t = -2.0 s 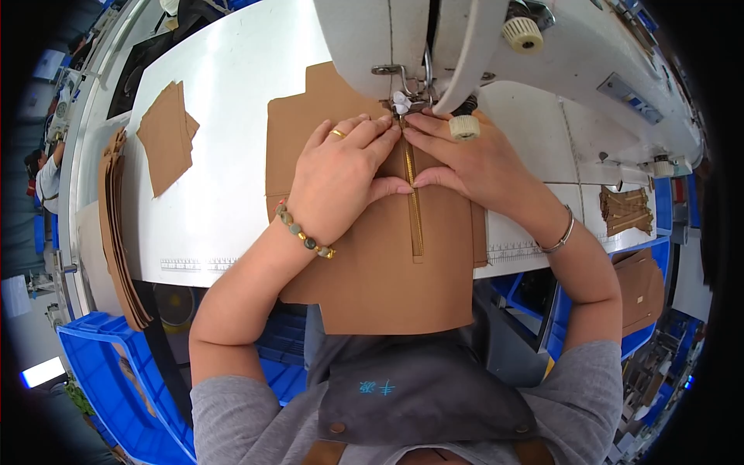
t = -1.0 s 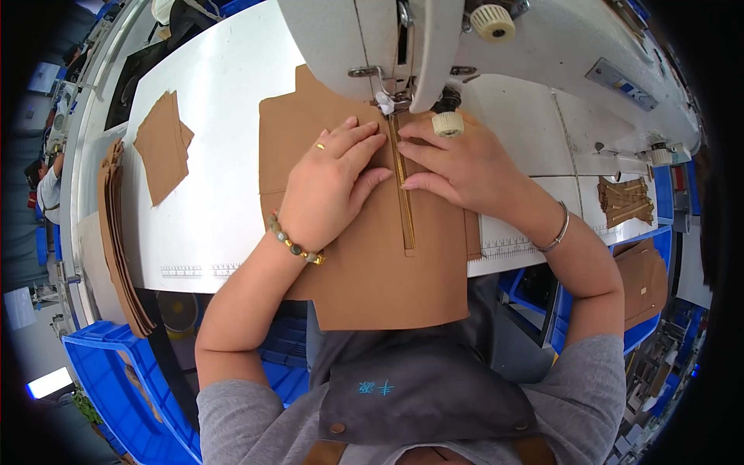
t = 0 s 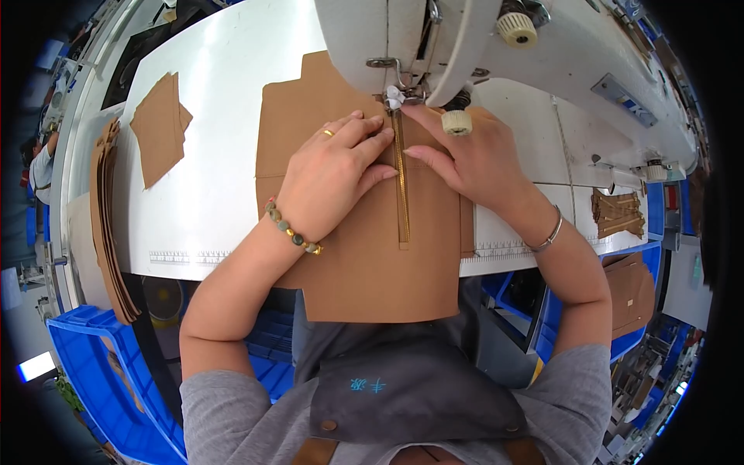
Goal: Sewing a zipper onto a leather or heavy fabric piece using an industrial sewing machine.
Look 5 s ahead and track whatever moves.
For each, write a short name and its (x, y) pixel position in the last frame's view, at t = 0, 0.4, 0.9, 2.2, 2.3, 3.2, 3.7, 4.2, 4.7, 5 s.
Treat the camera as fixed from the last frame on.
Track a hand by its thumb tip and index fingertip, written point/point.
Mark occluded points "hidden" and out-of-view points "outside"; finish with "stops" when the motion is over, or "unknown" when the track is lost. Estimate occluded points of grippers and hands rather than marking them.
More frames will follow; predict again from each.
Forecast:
brown fabric panel with gold zipper: (370, 195) (367, 181) (369, 170) (367, 185) stops
left hand: (383, 169)/(386, 132) (392, 309)/(397, 223) (336, 233)/(345, 223) (362, 288)/(381, 246) (366, 301)/(395, 254) (365, 288)/(399, 249) (368, 285)/(398, 250) (390, 298)/(400, 248) (406, 304)/(399, 252) (384, 276)/(397, 250)
right hand: (412, 154)/(419, 126) (455, 194)/(461, 175) (426, 262)/(428, 252) (414, 275)/(406, 254) (410, 287)/(404, 260) (411, 287)/(401, 265) (409, 289)/(398, 268) (411, 293)/(401, 271) (451, 262)/(450, 246) (413, 270)/(410, 246)

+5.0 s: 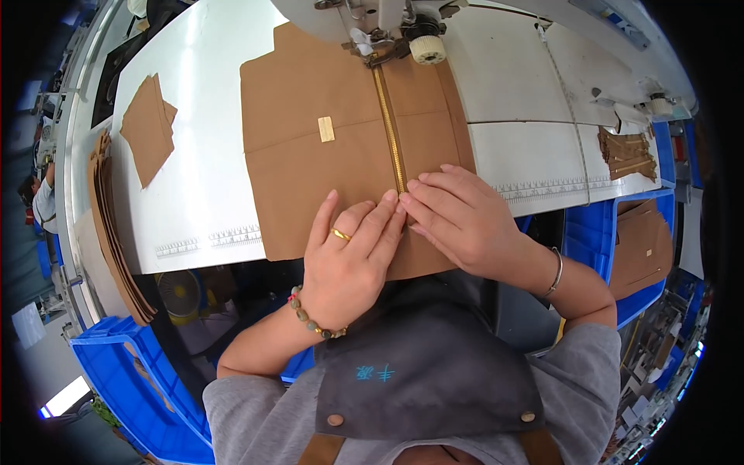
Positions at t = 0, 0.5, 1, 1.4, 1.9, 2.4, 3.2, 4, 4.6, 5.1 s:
brown fabric panel with gold zipper: (358, 141) (360, 142) (360, 142) (359, 143) (353, 110) (347, 92) (348, 90) (343, 62) (338, 63) (337, 62)
left hand: (388, 235)/(397, 205) (395, 212)/(373, 120) (393, 216)/(370, 119) (391, 213)/(375, 122) (384, 174)/(366, 88) (383, 158)/(365, 86) (382, 158)/(376, 123) (381, 133)/(369, 95) (380, 136)/(362, 93) (379, 137)/(373, 96)
right hand: (418, 225)/(410, 199) (419, 231)/(413, 207) (414, 202)/(399, 124) (416, 210)/(405, 135) (402, 171)/(396, 97) (403, 160)/(396, 99) (414, 179)/(405, 132) (400, 145)/(397, 97) (401, 145)/(392, 89) (399, 145)/(391, 93)

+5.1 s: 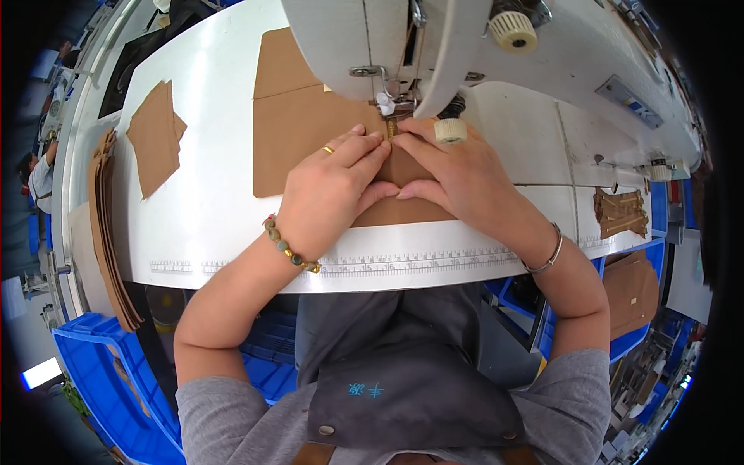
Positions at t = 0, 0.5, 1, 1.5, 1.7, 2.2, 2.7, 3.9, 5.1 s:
brown fabric panel with gold zipper: (353, 106) (354, 101) (346, 101) (346, 99) (347, 98) (347, 98) (346, 97) (458, 102) (482, 134)
left hand: (385, 187)/(384, 145) (387, 171)/(382, 128) (394, 183)/(386, 138) (393, 175)/(384, 127) (393, 172)/(382, 126) (391, 169)/(384, 124) (392, 167)/(384, 125) (382, 160)/(373, 137) (426, 162)/(442, 138)
right hand: (403, 197)/(402, 145) (403, 186)/(401, 131) (422, 154)/(418, 130) (407, 167)/(406, 129) stops

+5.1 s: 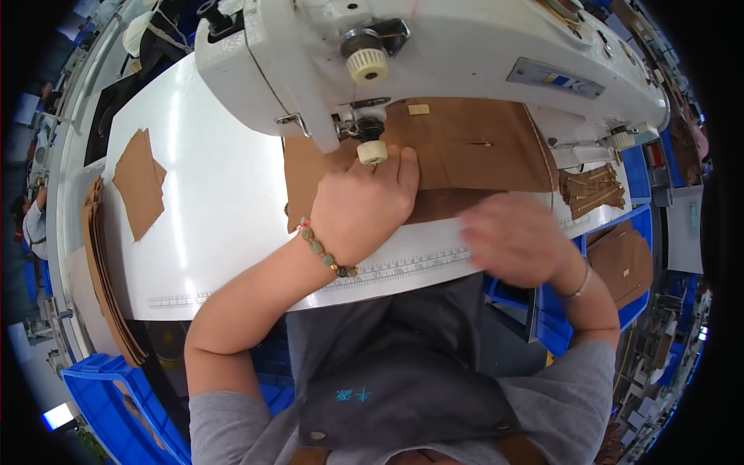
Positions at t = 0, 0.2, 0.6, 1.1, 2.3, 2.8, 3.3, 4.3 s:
brown fabric panel with gold zipper: (430, 142) (429, 142) (424, 138) (419, 138) (387, 127) (377, 138) (372, 121) (357, 136)
left hand: (381, 178)/(393, 153) (376, 182)/(393, 151) (351, 186)/(381, 157) (339, 187)/(368, 158) (313, 162)/(316, 157) (326, 260)/(321, 249) (318, 121)/(307, 82) (242, 95)/(233, 81)
right hand: (482, 243)/(478, 224) (402, 228)/(390, 204) (419, 169)/(410, 143) (417, 149)/(409, 125) (394, 161)/(402, 156) (384, 190)/(360, 160) (370, 167)/(362, 151) (371, 227)/(362, 158)

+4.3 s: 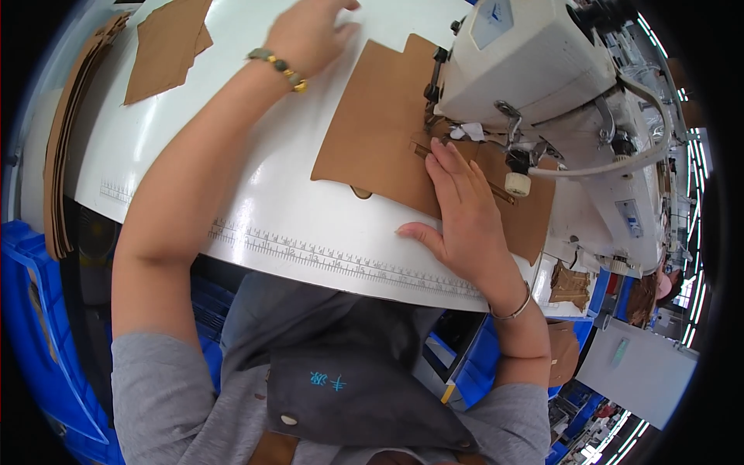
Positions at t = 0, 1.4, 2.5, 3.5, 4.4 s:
brown fabric panel with gold zipper: (442, 137) (454, 147) (451, 138) (465, 156) (478, 158)
left hand: (349, 23)/(348, 4) (411, 181)/(425, 152) (412, 181)/(423, 150) (405, 179)/(414, 147) (398, 176)/(405, 149)
right hand: (402, 226)/(433, 158) (692, 263)/(690, 253) (665, 268)/(661, 257) (482, 206)/(490, 193) (417, 175)/(430, 149)

